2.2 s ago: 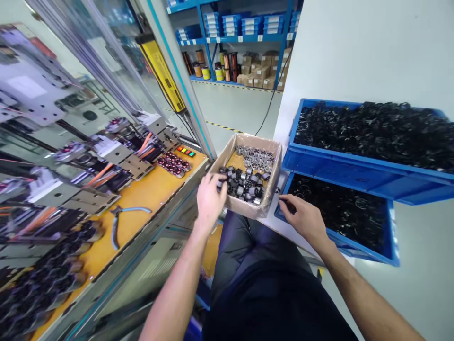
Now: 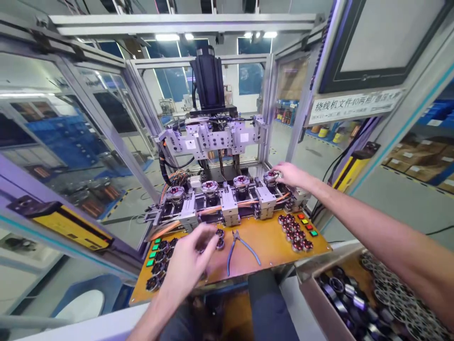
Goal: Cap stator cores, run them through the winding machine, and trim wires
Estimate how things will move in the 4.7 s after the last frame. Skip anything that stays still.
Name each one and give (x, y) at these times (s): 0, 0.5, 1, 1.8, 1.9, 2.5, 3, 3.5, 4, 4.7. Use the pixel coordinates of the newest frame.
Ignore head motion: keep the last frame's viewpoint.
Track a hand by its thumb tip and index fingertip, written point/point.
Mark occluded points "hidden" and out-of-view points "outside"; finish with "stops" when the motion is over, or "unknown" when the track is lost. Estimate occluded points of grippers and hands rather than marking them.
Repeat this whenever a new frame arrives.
copper-wound stator: (272, 175) (272, 171) (269, 223) (273, 231) (273, 230) (273, 230) (273, 230) (273, 230) hidden hidden
copper-wound stator: (241, 181) (242, 180) (243, 173) (260, 237) (259, 239) (259, 239) (259, 239) hidden hidden hidden
copper-wound stator: (209, 186) (209, 186) (209, 186) (209, 186) (209, 186) (210, 187) (211, 176) (276, 243) (277, 230) (279, 232)
copper-wound stator: (175, 192) (175, 192) (175, 192) (175, 192) (175, 192) (172, 194) (174, 191) (261, 237) (265, 234) hidden
left hand: (217, 238)/(217, 237) (242, 179)/(240, 181) (247, 173)/(247, 176) (256, 244)/(252, 232) (236, 233)/(234, 226) (176, 197)/(174, 192) (173, 187)/(174, 190) (267, 250)/(266, 253) (268, 246)/(264, 230) (255, 245)/(252, 228)
right hand: (273, 178)/(271, 174) (272, 178)/(273, 174) (270, 223)/(271, 223) (267, 240)/(264, 235) (251, 235)/(248, 229) (209, 194)/(210, 187) (208, 187)/(211, 183) (276, 246)/(278, 248) (277, 237)/(275, 227) (269, 236)/(265, 227)

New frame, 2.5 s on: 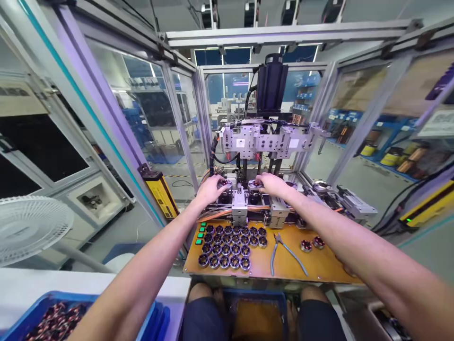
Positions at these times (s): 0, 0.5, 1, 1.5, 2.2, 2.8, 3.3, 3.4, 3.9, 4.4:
copper-wound stator: (255, 183) (262, 172) (326, 254) (323, 241) (331, 243) hidden hidden hidden hidden hidden
copper-wound stator: (222, 183) (225, 180) (309, 243) (309, 242) hidden hidden hidden hidden hidden hidden
black-capped unwound stator: (262, 242) (262, 242) (262, 242) (262, 242) (265, 242) (267, 242) (334, 178) (333, 172) (321, 180) (322, 181)
black-capped unwound stator: (253, 241) (253, 241) (253, 241) (253, 241) (253, 241) (256, 238) (291, 180) (292, 171) (288, 179) (291, 183)
black-capped unwound stator: (253, 231) (253, 231) (253, 231) (253, 231) (253, 231) (253, 231) (253, 231) (253, 231) (253, 231) (247, 218)
left hand: (226, 185)/(224, 182) (225, 176)/(225, 179) (317, 258)/(316, 260) (312, 255)/(308, 238) (301, 250)/(298, 232) (260, 244)/(257, 242) (296, 187)/(295, 177) (296, 180)/(295, 173) (288, 184)/(289, 178) (283, 204)/(279, 199)
right hand: (255, 189)/(255, 183) (258, 182)/(261, 178) (324, 257)/(327, 259) (322, 249)/(320, 238) (317, 244)/(312, 234) (267, 246)/(268, 244) (329, 185)/(323, 179) (329, 178)/(323, 172) (324, 182)/(315, 178) (316, 201)/(307, 193)

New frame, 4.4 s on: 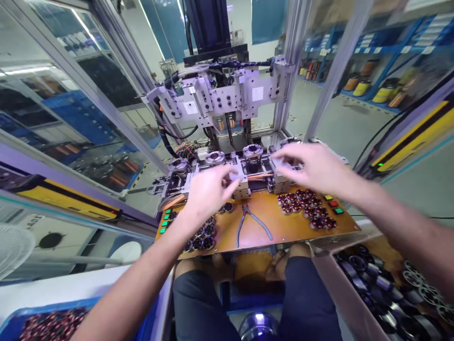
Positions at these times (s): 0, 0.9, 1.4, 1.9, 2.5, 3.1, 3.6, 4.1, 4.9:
black-capped unwound stator: (228, 207) (220, 173) (215, 153) (213, 155) (214, 157) (214, 157) (214, 157) hidden hidden
black-capped unwound stator: (206, 198) (172, 175) (176, 160) (177, 160) (177, 164) (177, 164) (177, 164) hidden hidden
left hand: (238, 178)/(236, 172) (178, 182)/(171, 178) (176, 168)/(178, 157) (176, 166)/(180, 156) (159, 191)/(153, 165) unknown
right hand: (273, 169)/(266, 160) (212, 183)/(211, 174) (217, 159)/(212, 154) (216, 161)/(209, 152) (238, 160)/(230, 140) (343, 181)/(329, 169) (353, 229)/(340, 214) outside outside

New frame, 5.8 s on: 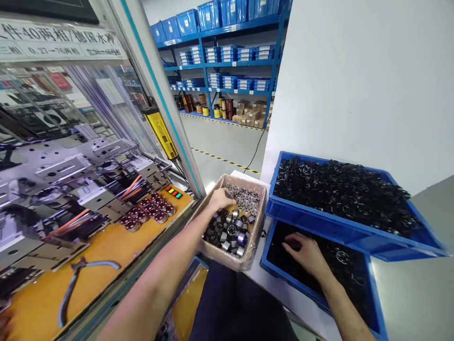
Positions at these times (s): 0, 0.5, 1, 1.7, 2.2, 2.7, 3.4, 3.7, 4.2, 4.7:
silver stator core: (231, 196) (238, 217) (242, 227) (244, 229) (242, 229) (244, 222) (242, 224) (245, 227) (236, 230) hidden
black plastic stator cap: hidden (285, 241) (242, 225) (246, 228) hidden hidden hidden hidden hidden hidden
black plastic stator cap: hidden hidden hidden hidden hidden (287, 177) (246, 224) (249, 226) (238, 228) hidden
left hand: (237, 189)/(234, 189) (244, 214)/(242, 211) (238, 213)/(252, 219) (244, 214)/(257, 220) (235, 217)/(245, 228) (244, 211)/(252, 212) (242, 213)/(256, 218) (246, 217)/(258, 219) (245, 225)/(246, 227) (235, 213)/(235, 213)
right hand: (283, 241)/(282, 242) (280, 243)/(285, 242) (245, 233)/(242, 225) (248, 233)/(244, 227) (282, 196)/(280, 194) (285, 182)/(285, 177) (249, 225)/(246, 224) (250, 232)/(249, 223) (254, 237)/(253, 228) (285, 256)/(284, 258)

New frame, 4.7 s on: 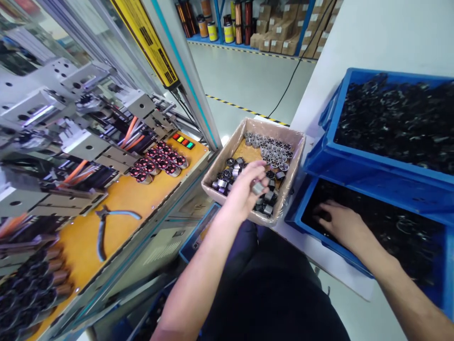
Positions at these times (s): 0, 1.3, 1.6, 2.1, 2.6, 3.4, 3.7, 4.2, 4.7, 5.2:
silver stator core: (258, 188) (288, 189) (290, 192) (285, 189) (287, 192) (285, 190) (282, 191) (283, 186) (285, 188) (286, 189)
black plastic stator cap: (317, 214) (293, 188) (294, 192) (295, 195) (292, 192) hidden hidden hidden hidden hidden
black plastic stator cap: hidden hidden hidden hidden hidden hidden hidden (377, 119) (309, 182) (293, 188)
left hand: (267, 168)/(263, 166) (292, 175)/(306, 178) (292, 177)/(305, 180) (305, 183)/(299, 189) (286, 174)/(298, 182) (281, 175)/(289, 191) (276, 178)/(291, 195) (285, 170)/(297, 182) (289, 169)/(298, 182) (289, 172)/(304, 180)
right hand: (315, 215)/(313, 216) (296, 196)/(292, 184) (298, 197)/(290, 197) (293, 199)/(293, 199) (288, 200)/(293, 194) (350, 131)/(344, 122) (331, 134)/(334, 128) (366, 122)/(377, 121) (315, 184)/(303, 175) (292, 196)/(291, 184)

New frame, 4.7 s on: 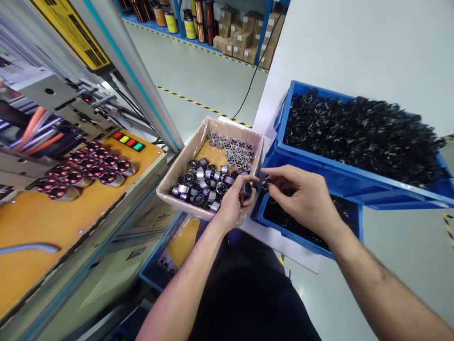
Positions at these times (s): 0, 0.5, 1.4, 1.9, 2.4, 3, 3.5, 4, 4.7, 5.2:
silver stator core: (245, 190) (246, 190) (204, 170) hidden hidden hidden hidden hidden hidden hidden
black plastic stator cap: (265, 183) (252, 190) hidden hidden hidden hidden hidden hidden hidden hidden
silver stator core: hidden hidden hidden hidden (228, 159) (247, 190) (246, 198) (241, 193) (234, 187) (237, 184)
black plastic stator cap: hidden hidden hidden hidden (293, 200) (254, 189) (250, 195) (251, 198) hidden hidden
black plastic stator cap: hidden hidden hidden hidden hidden hidden hidden hidden (312, 127) (326, 118)
left hand: (247, 172)/(257, 183) (248, 174)/(262, 180) (212, 172)/(207, 162) (231, 165)/(231, 158) (227, 149)/(230, 150) (252, 176)/(251, 185) (251, 177)/(266, 185) unknown
right hand: (270, 184)/(259, 177) (251, 198)/(251, 186) (280, 211)/(276, 208) (292, 212)/(283, 208) (296, 200)/(290, 195) (265, 189)/(260, 192) (252, 199)/(249, 195) (252, 202)/(249, 194) (311, 131)/(305, 125) (323, 124)/(322, 114)

